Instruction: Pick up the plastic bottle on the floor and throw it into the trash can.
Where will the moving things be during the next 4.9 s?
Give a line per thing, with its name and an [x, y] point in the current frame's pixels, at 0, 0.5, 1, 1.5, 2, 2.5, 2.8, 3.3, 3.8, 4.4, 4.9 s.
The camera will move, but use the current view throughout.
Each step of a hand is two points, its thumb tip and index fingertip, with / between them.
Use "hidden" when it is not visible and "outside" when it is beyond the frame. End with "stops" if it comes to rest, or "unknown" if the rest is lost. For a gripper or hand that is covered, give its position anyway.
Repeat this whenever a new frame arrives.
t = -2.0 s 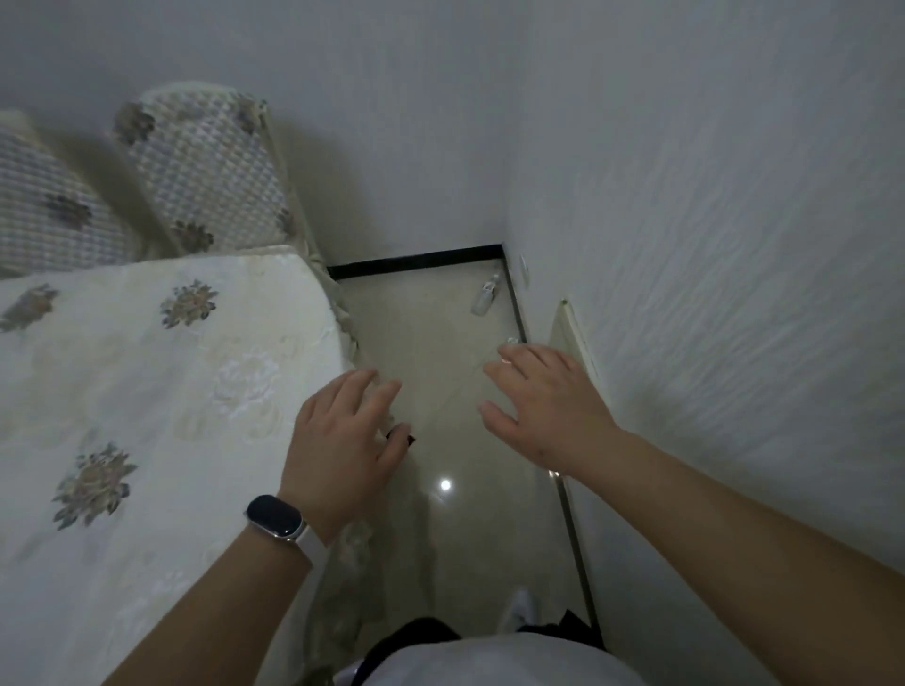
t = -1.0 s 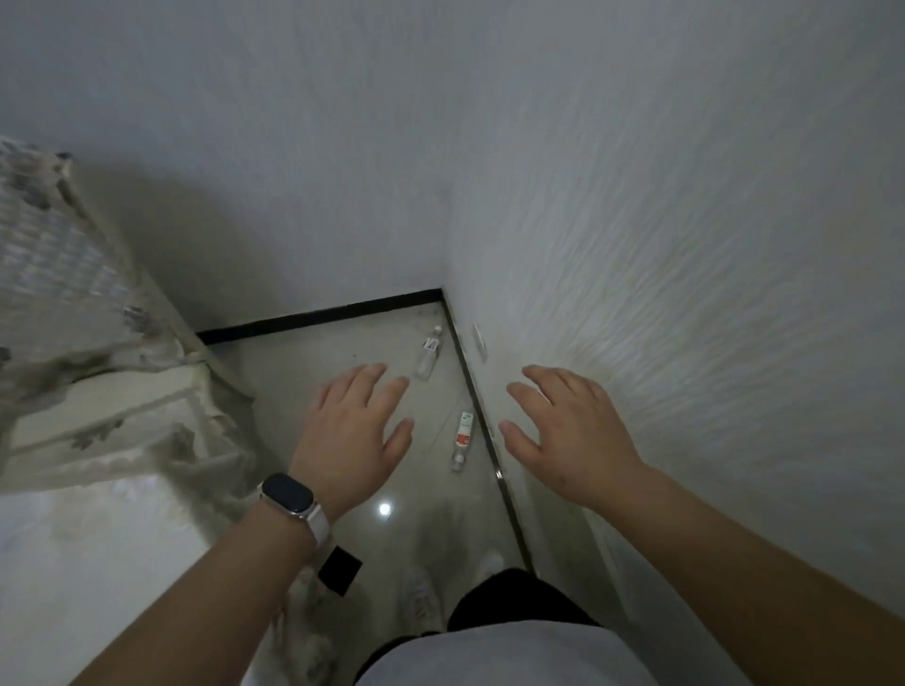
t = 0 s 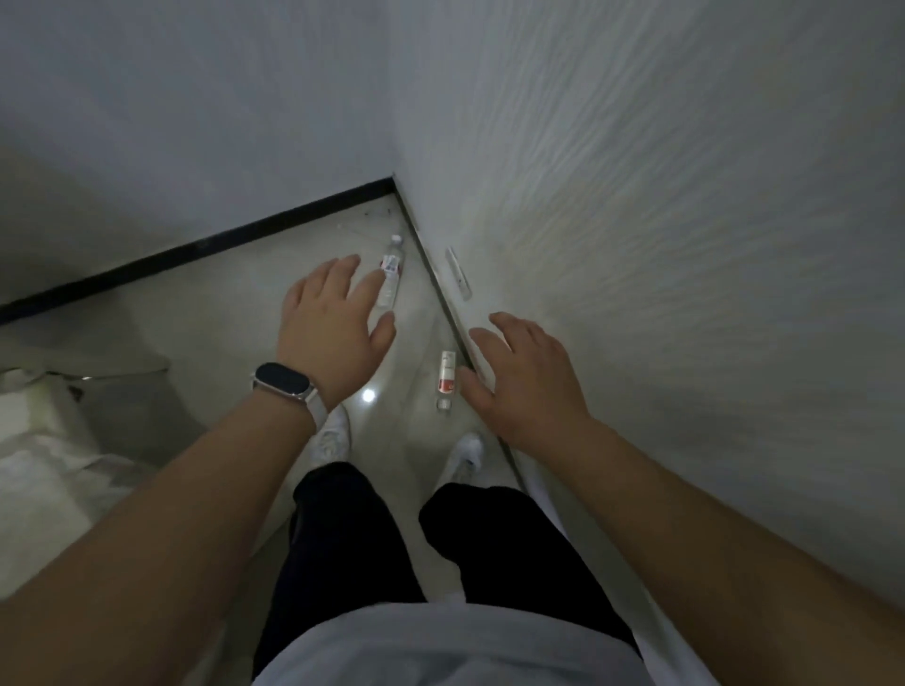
clear bottle with red and white label: [390, 272] [390, 272] [390, 272] [390, 271] [372, 261] [317, 214] [208, 162] outside outside hidden hidden
clear bottle with green, white and red label: [445, 380] [445, 380] [445, 380] [441, 377] [405, 313] [382, 269] [336, 218] outside hidden hidden hidden
left hand: [386, 317]/[374, 277] [400, 296]/[388, 277] [407, 303]/[390, 280] [398, 298]/[376, 275] [374, 293]/[359, 270] [339, 265]/[303, 236] [259, 235]/[196, 192] outside unknown
right hand: [467, 373]/[479, 343] [423, 330]/[437, 308] [431, 356]/[446, 339] [432, 374]/[454, 351] [395, 320]/[409, 298] [374, 281]/[390, 248] [332, 249]/[351, 193] [77, 77]/outside outside unknown

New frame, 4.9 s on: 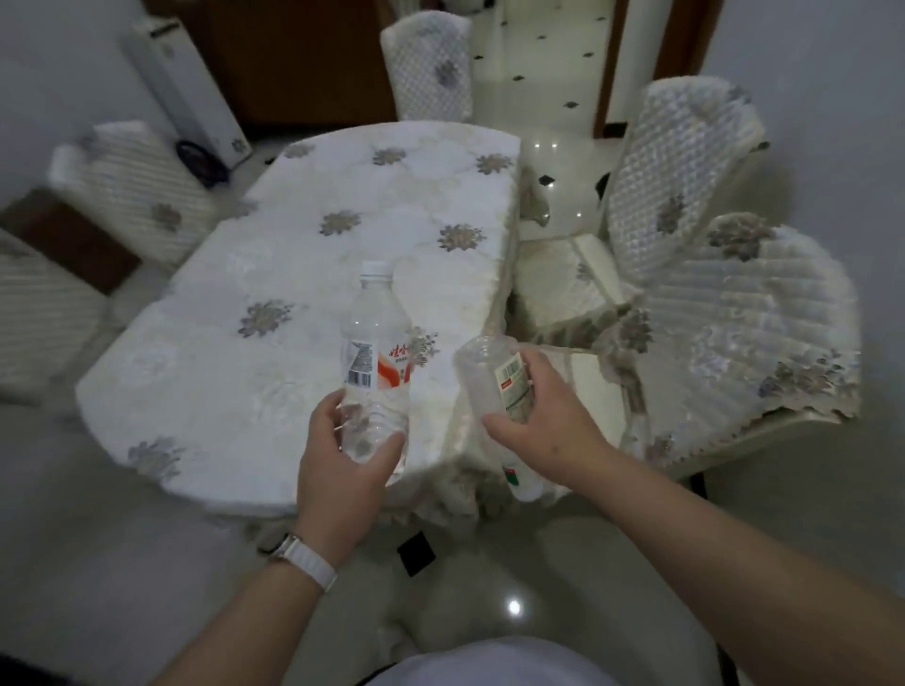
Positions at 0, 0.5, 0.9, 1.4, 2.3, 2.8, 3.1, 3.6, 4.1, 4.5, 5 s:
clear bottle with red and white label: [376, 368] [155, 398] outside outside outside outside outside outside outside outside outside
clear bottle with green, white and red label: [502, 403] [254, 417] [56, 456] outside outside outside outside outside outside outside outside
left hand: [398, 436]/[349, 391] [208, 456]/[149, 426] outside outside outside outside outside outside outside outside outside
right hand: [483, 414]/[501, 352] [249, 442]/[254, 378] [53, 481]/[56, 417] outside outside outside outside outside outside outside outside

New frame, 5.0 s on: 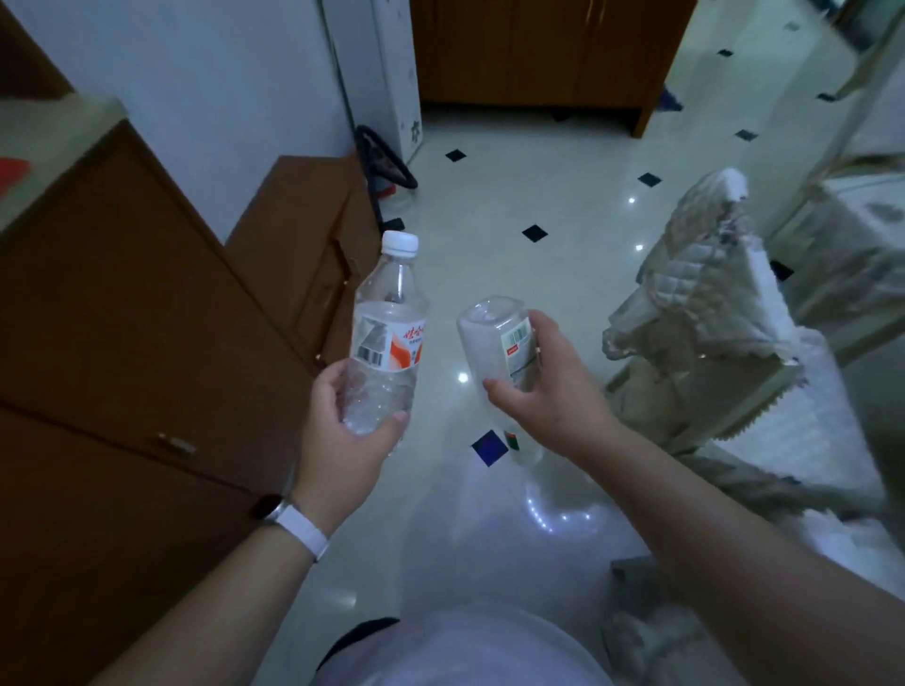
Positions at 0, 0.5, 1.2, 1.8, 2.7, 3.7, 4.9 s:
clear bottle with red and white label: [386, 339] [408, 198] [443, 92] [512, 3] outside outside outside
clear bottle with green, white and red label: [503, 361] [481, 221] [489, 122] [559, 43] outside outside outside
left hand: [405, 419]/[358, 366] [410, 257]/[386, 215] [434, 133]/[425, 102] [504, 41]/[495, 10] outside outside outside
right hand: [488, 380]/[508, 338] [468, 232]/[491, 197] [479, 132]/[501, 101] [549, 45]/[570, 31] outside outside outside

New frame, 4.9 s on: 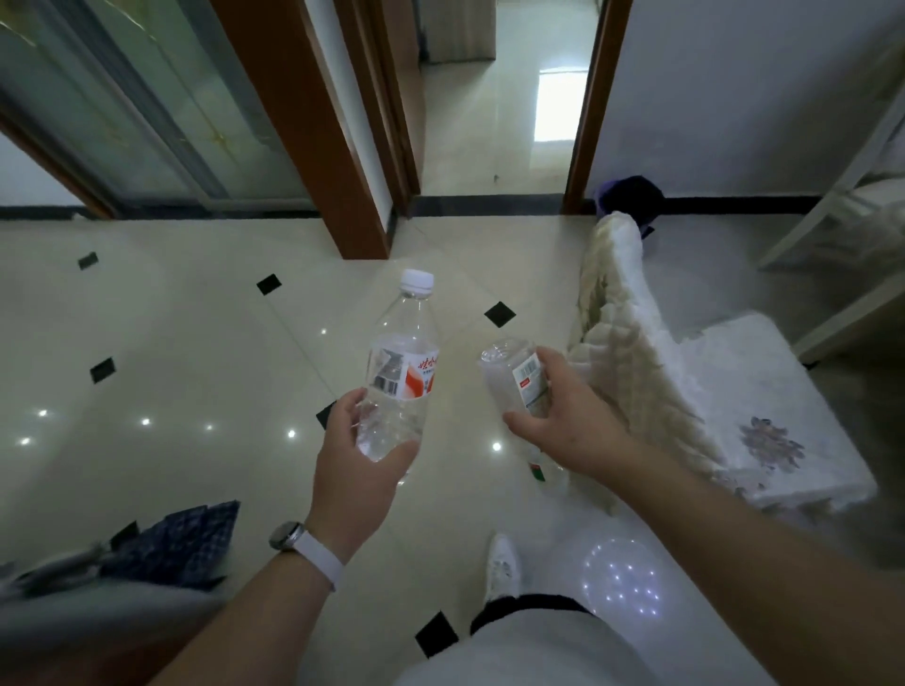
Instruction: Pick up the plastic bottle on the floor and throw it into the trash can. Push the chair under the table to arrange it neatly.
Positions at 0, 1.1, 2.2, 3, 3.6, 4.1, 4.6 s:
clear bottle with red and white label: [402, 371] [432, 75] outside [697, 3] [658, 142] [648, 160] [648, 160]
clear bottle with green, white and red label: [520, 396] [486, 82] [698, 15] [726, 9] [675, 147] [653, 163] [653, 163]
left hand: [415, 442]/[376, 395] [432, 118]/[419, 92] [615, 35]/[611, 11] [683, 26]/[690, 6] [653, 152]/[650, 147] [632, 186]/[633, 181] [674, 105]/[677, 111]
right hand: [506, 410]/[521, 368] [487, 112]/[511, 83] [684, 38]/[707, 26] [713, 23]/[740, 18] [665, 153]/[686, 150] [653, 184]/[666, 187] [692, 117]/[701, 126]

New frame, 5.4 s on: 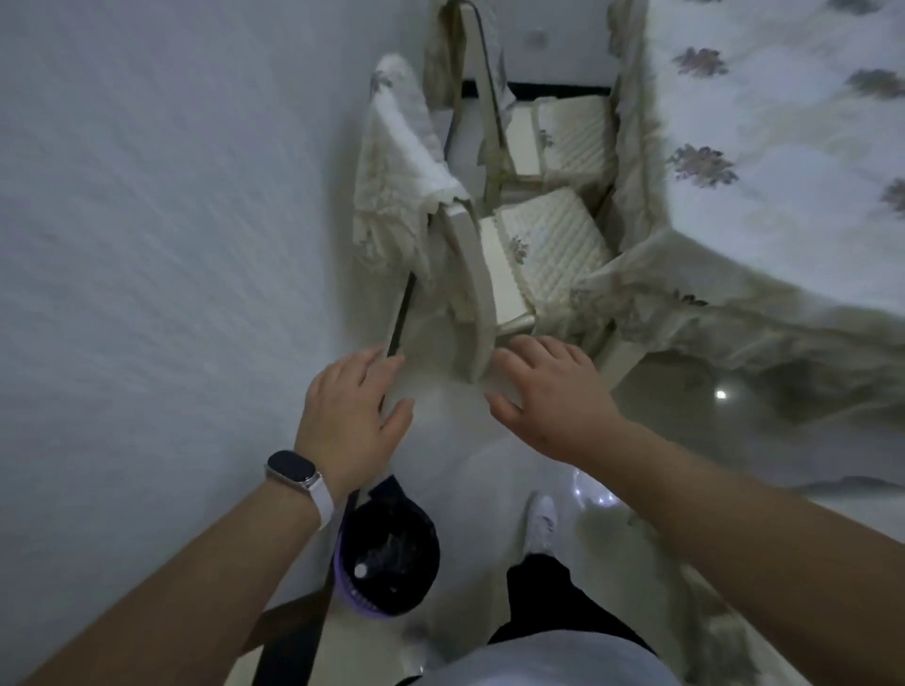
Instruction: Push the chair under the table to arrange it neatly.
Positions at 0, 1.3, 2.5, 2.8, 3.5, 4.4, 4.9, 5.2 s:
dining chair with quilted floral cover: [474, 248] [474, 248] [485, 220] [502, 209] [543, 184] [550, 189] [569, 174] [592, 170]
left hand: [405, 399]/[394, 366] [391, 122]/[390, 117] [435, 104]/[434, 104] [469, 92]/[466, 95] [546, 60]/[545, 68] [541, 32]/[553, 38] [576, 22]/[587, 29] [599, 28]/[613, 34]
right hand: [493, 393]/[504, 368] [436, 139]/[455, 134] [423, 126]/[443, 124] [455, 117]/[474, 116] [537, 92]/[555, 89] [543, 61]/[565, 84] [579, 42]/[597, 75] [606, 43]/[624, 75]

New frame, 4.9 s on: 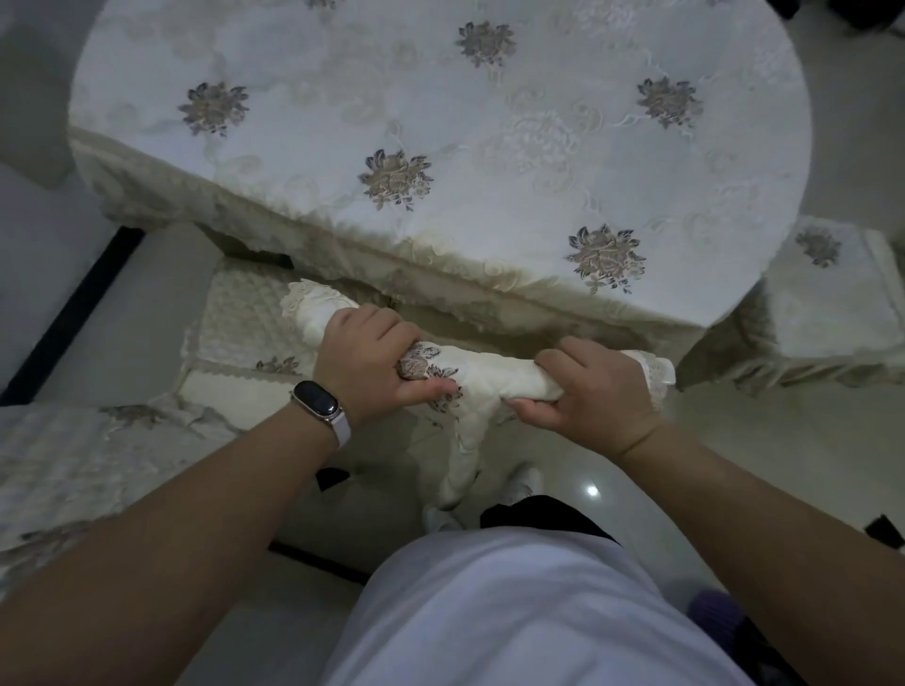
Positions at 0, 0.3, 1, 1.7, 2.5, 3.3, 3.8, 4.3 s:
dining chair with quilted floral cover: [474, 389] [487, 352] [479, 313] [391, 274] stops
dining chair with quilted floral cover: [170, 417] [170, 417] [170, 417] [170, 417] [170, 417] [170, 417] [170, 447] [163, 440]
left hand: [453, 371]/[407, 339] [465, 334]/[425, 300] [455, 283]/[438, 242] [356, 327]/[341, 296] [42, 540]/outside outside outside outside
right hand: [511, 383]/[547, 364] [523, 340]/[554, 324] [518, 302]/[535, 279] [419, 307]/[409, 269] [189, 405]/[166, 376] [74, 596]/[7, 544] [71, 613]/[6, 559] [63, 612]/outside

